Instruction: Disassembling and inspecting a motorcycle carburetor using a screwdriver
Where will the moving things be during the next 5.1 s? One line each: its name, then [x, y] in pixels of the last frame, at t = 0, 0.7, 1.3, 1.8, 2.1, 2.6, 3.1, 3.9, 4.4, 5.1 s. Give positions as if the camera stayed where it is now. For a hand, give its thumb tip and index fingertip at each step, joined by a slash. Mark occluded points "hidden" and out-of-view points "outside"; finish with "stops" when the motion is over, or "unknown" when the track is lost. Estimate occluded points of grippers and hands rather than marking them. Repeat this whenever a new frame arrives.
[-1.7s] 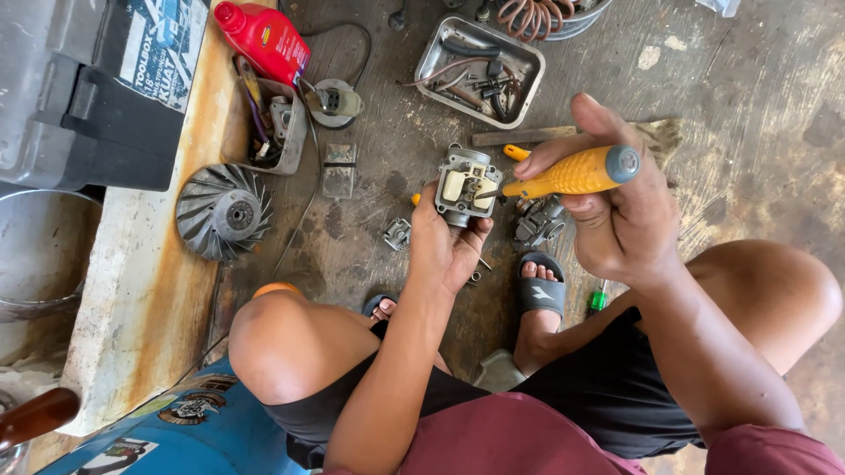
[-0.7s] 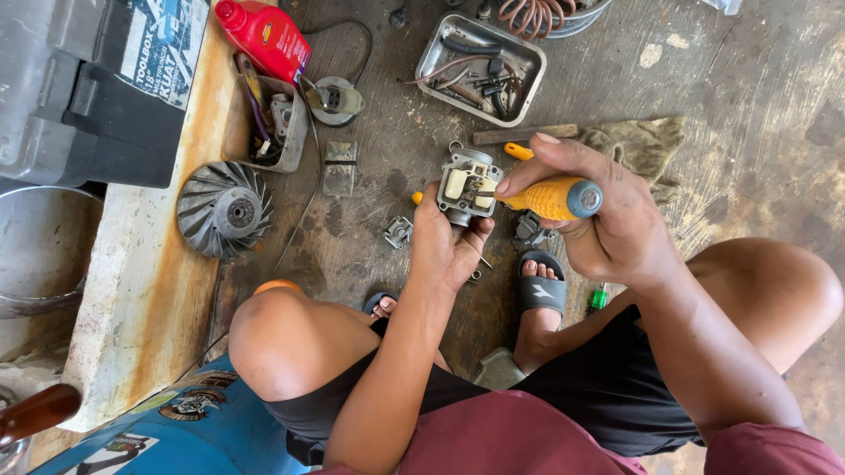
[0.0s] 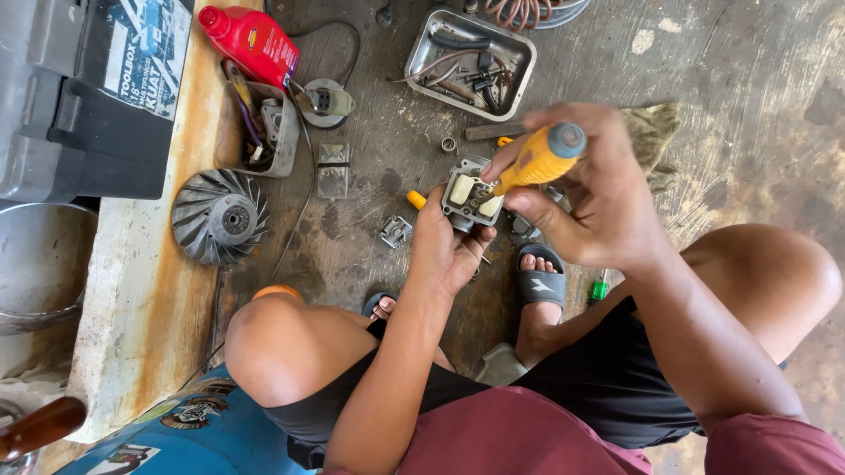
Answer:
metal carburetor with cream float: [473, 197] [468, 192] [464, 194] stops
yellow screwdriver with grey cap: [539, 158] [528, 177] [528, 145] [506, 119] [509, 149] [529, 152] [535, 147] [543, 160] [546, 161] [524, 145]
left hand: [446, 184]/[469, 180] [443, 183]/[465, 182] [434, 185]/[461, 183] [442, 173]/[459, 188] [442, 175]/[459, 190] [440, 174]/[458, 188] stops
right hand: [508, 197]/[539, 124] [502, 209]/[508, 164] [490, 198]/[483, 185] [477, 188]/[473, 172] [472, 196]/[478, 175] [481, 198]/[488, 180] [498, 181]/[485, 170] [482, 197]/[494, 173] [483, 201]/[494, 178] [491, 203]/[497, 182]

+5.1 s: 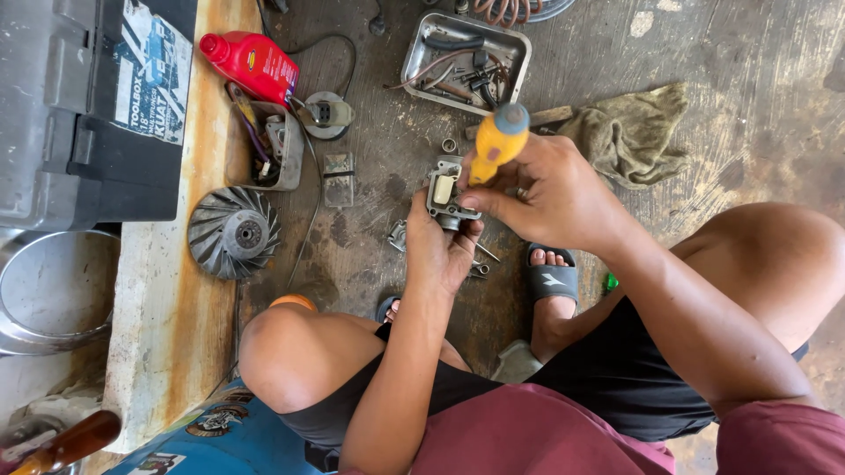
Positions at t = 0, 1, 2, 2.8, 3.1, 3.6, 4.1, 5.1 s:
metal carburetor with cream float: [452, 193] [445, 189] [441, 188] [441, 189] [441, 190] [430, 183] [415, 176] [393, 180]
yellow screwdriver with grey cap: [495, 144] [511, 150] [528, 157] [521, 163] [514, 159] [530, 153] [535, 169] [525, 181]
left hand: [430, 178]/[446, 186] [419, 178]/[438, 185] [415, 175]/[432, 181] [414, 175]/[432, 182] [414, 176]/[431, 183] [400, 176]/[418, 180] [384, 170]/[401, 170] [367, 177]/[367, 174]
right hand: [469, 204]/[473, 182] [461, 198]/[466, 180] [467, 190]/[475, 172] [469, 197]/[467, 181] [467, 194]/[479, 189] [473, 188]/[471, 168] [494, 185]/[502, 157] [475, 191]/[501, 179]

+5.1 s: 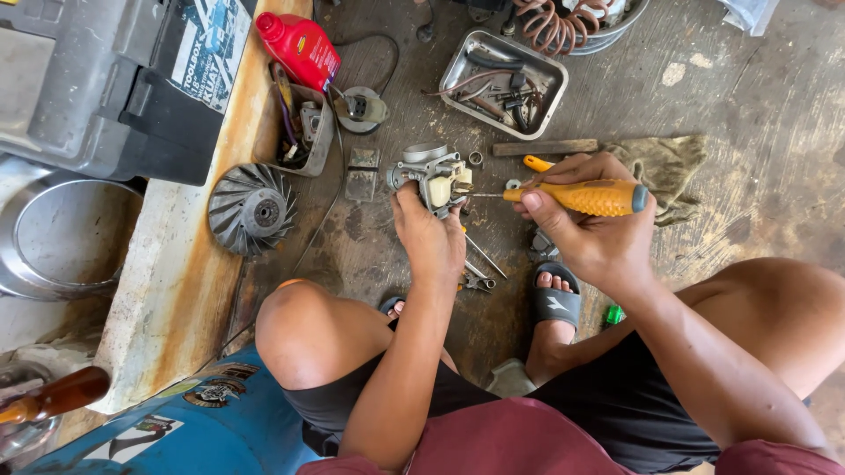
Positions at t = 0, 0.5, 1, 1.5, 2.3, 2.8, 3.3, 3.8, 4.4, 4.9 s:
metal carburetor with cream float: [433, 178] [421, 175] [418, 177] [416, 175] [393, 169] [391, 167] [401, 166] stops
yellow screwdriver with grey cap: [578, 198] [586, 203] [565, 214] [564, 213] [515, 225] [518, 227] [514, 221] [518, 225] [529, 225] [515, 219]
left hand: [410, 171]/[408, 169] [400, 185]/[411, 167] [396, 184]/[406, 167] [396, 183]/[405, 164] [381, 171]/[360, 160] [380, 174]/[350, 149] [405, 169]/[386, 155] [391, 171]/[374, 155] [390, 167]/[378, 156] [388, 163]/[375, 157]
right hand: [527, 200]/[554, 193] [560, 215]/[573, 179] [537, 225]/[568, 193] [537, 223]/[566, 194] [520, 239]/[514, 216] [519, 235]/[517, 225] [520, 232]/[515, 215] [519, 231]/[514, 217] [521, 241]/[522, 210] [521, 230]/[519, 215]

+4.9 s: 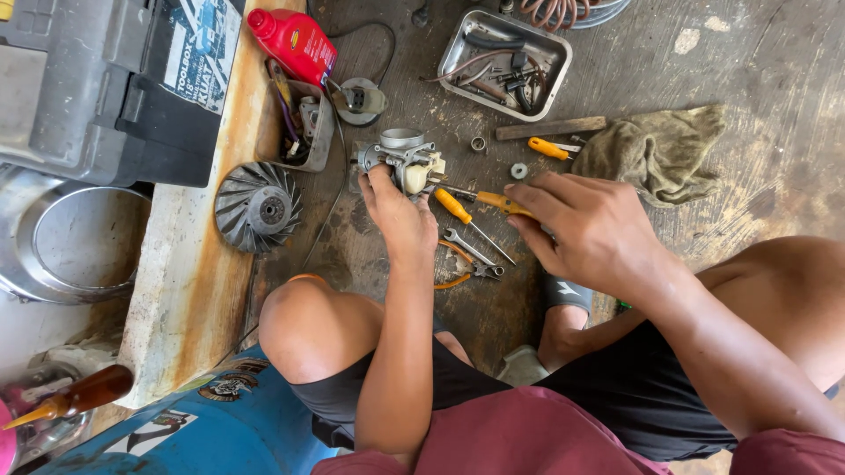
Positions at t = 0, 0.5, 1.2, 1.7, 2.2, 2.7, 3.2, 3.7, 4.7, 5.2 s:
metal carburetor with cream float: [401, 160] [403, 160] [402, 158] [397, 159] [397, 157] [398, 157] [397, 158] [386, 156] [388, 172] [379, 176]
yellow screwdriver with grey cap: [510, 205] [517, 209] [519, 208] [523, 210] [529, 215] [512, 217] [514, 223] [527, 200] [505, 235] [499, 221]
left hand: [384, 155]/[373, 150] [387, 157]/[375, 150] [388, 156]/[367, 144] [380, 152]/[360, 143] [375, 147]/[350, 147] [381, 148]/[353, 138] [383, 158]/[353, 141] [372, 143]/[340, 145] [355, 163]/[372, 163] [348, 167]/[360, 169]
right hand: [516, 216]/[514, 201] [517, 217]/[511, 199] [528, 214]/[522, 203] [521, 217]/[515, 199] [512, 230]/[508, 190] [508, 223]/[504, 198] [508, 219]/[504, 206] [538, 197]/[527, 180] [487, 201]/[490, 195] [477, 184]/[480, 182]

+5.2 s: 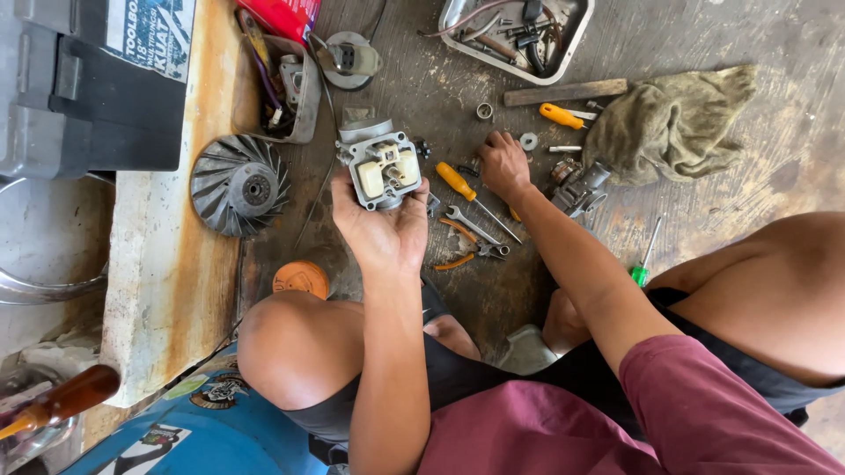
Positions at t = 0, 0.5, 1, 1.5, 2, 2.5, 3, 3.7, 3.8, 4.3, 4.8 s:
metal carburetor with cream float: [382, 164] [378, 164] [384, 165] [415, 171] [532, 211] [565, 234] [541, 227] [549, 227] [551, 229] [540, 234] [506, 226]
small brass carburetor jet: [466, 169] hidden hidden hidden [591, 134] [580, 164] [584, 155] [560, 159] [557, 163] [572, 157] hidden
left hand: [346, 156]/[359, 156] [343, 155]/[358, 157] [348, 153]/[360, 155] [358, 134]/[381, 137] [514, 146]/[520, 145] [563, 165]/[558, 174] [521, 168]/[525, 166] [533, 167]/[531, 159] [534, 169]/[532, 161] [534, 176]/[540, 149] [477, 184]/[478, 166]
right hand: [481, 157]/[483, 155] [450, 147]/[447, 148] [441, 162]/[443, 151] [460, 131]/[456, 116] [587, 153]/[593, 136] [599, 182]/[607, 171] [590, 161]/[588, 156] [583, 165]/[589, 154] [576, 168]/[577, 159] [587, 159]/[581, 153] [591, 220]/[584, 222]

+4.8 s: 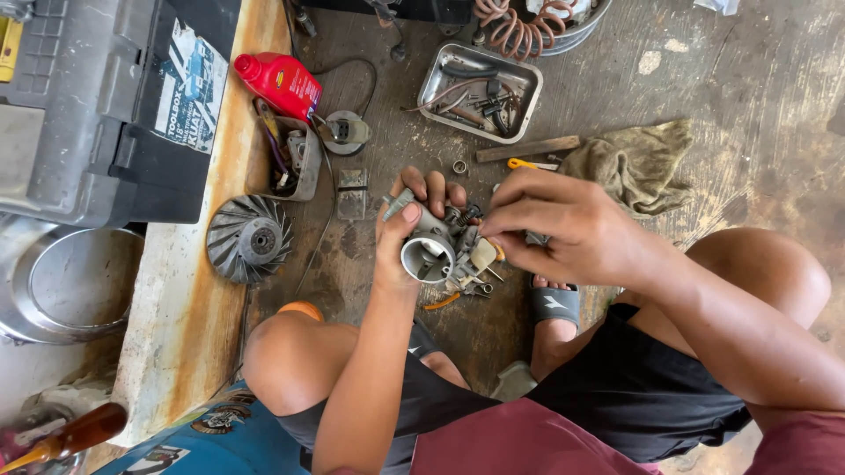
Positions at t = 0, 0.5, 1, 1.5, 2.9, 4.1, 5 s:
metal carburetor with cream float: [442, 247] [444, 244] [445, 238] [443, 227] [449, 218] [401, 197] [455, 211]
yellow screwdriver with grey cap: [487, 241] [487, 241] [487, 241] [487, 241] [487, 241] [499, 230] [595, 174]
left hand: [413, 212]/[418, 199] [420, 206]/[424, 196] [419, 202]/[422, 192] [405, 187]/[416, 185] [415, 179]/[435, 147] [340, 179]/[379, 148] [409, 175]/[450, 167]
right hand: [497, 235]/[488, 236] [490, 242]/[476, 240] [497, 231]/[479, 227] [482, 239]/[481, 204] [496, 214]/[484, 212] [497, 240]/[510, 226] [574, 200]/[628, 125]

